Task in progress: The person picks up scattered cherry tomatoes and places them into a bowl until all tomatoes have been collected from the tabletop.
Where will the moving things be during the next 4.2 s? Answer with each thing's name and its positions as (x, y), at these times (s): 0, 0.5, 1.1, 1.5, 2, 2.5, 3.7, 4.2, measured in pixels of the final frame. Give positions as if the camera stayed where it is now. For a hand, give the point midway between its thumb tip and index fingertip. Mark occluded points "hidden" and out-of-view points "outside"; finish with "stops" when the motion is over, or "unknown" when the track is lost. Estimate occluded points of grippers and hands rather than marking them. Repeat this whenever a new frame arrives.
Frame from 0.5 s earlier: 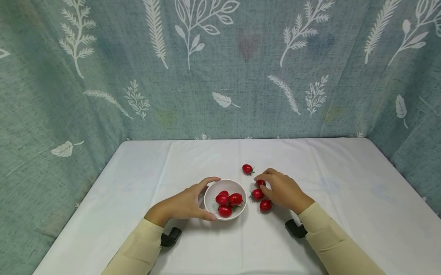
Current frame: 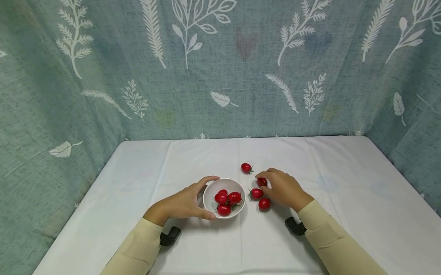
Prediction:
red cherry tomato: (262, 182) (262, 181) (255, 179) (248, 181) (239, 188) (236, 194) stops
right hand: (251, 183) (251, 182) (244, 180) (238, 182) (229, 190) (227, 193) (230, 191) (241, 173)

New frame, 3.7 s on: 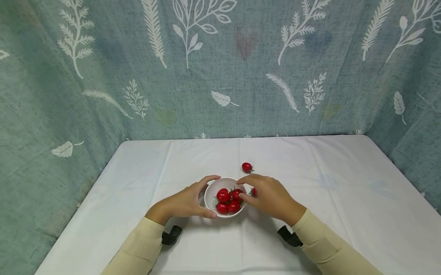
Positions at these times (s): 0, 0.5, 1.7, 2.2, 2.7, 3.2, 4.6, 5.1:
red cherry tomato: (247, 167) (247, 167) (248, 170) (251, 171) (249, 172) (243, 180) (234, 197) (234, 197)
right hand: (230, 190) (242, 172) (238, 172) (241, 173) (240, 174) (233, 182) (225, 198) (229, 194)

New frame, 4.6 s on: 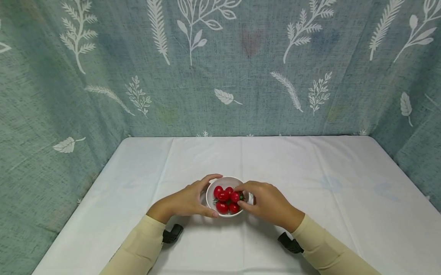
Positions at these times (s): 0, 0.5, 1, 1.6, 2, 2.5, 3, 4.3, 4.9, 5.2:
red cherry tomato: (259, 192) (259, 192) (259, 192) (259, 192) (260, 192) (259, 192) (259, 191) (255, 184) (249, 184) (246, 187)
right hand: (228, 197) (232, 194) (241, 186) (246, 189) (247, 191) (248, 193) (247, 192) (244, 185) (238, 185) (235, 187)

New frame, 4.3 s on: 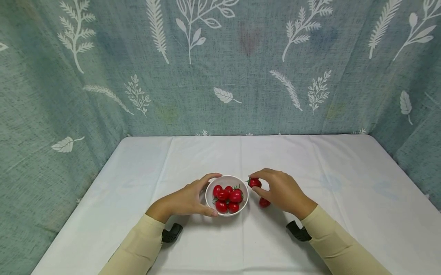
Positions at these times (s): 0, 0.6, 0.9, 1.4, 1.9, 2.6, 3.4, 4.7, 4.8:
red cherry tomato: (254, 183) (248, 183) (245, 186) (242, 190) stops
right hand: (243, 184) (237, 184) (234, 186) (232, 191) (233, 190) (255, 192) (259, 202) (257, 204) (257, 204)

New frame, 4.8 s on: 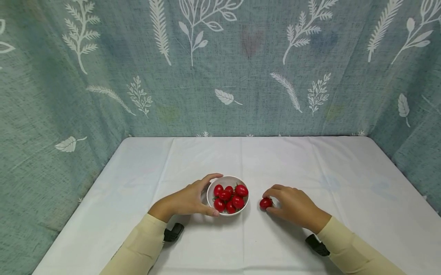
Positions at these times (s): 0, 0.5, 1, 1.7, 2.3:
red cherry tomato: (266, 203) (263, 201) (258, 197) (243, 193) (231, 186)
right hand: (257, 205) (254, 204) (249, 200) (233, 196) (221, 188)

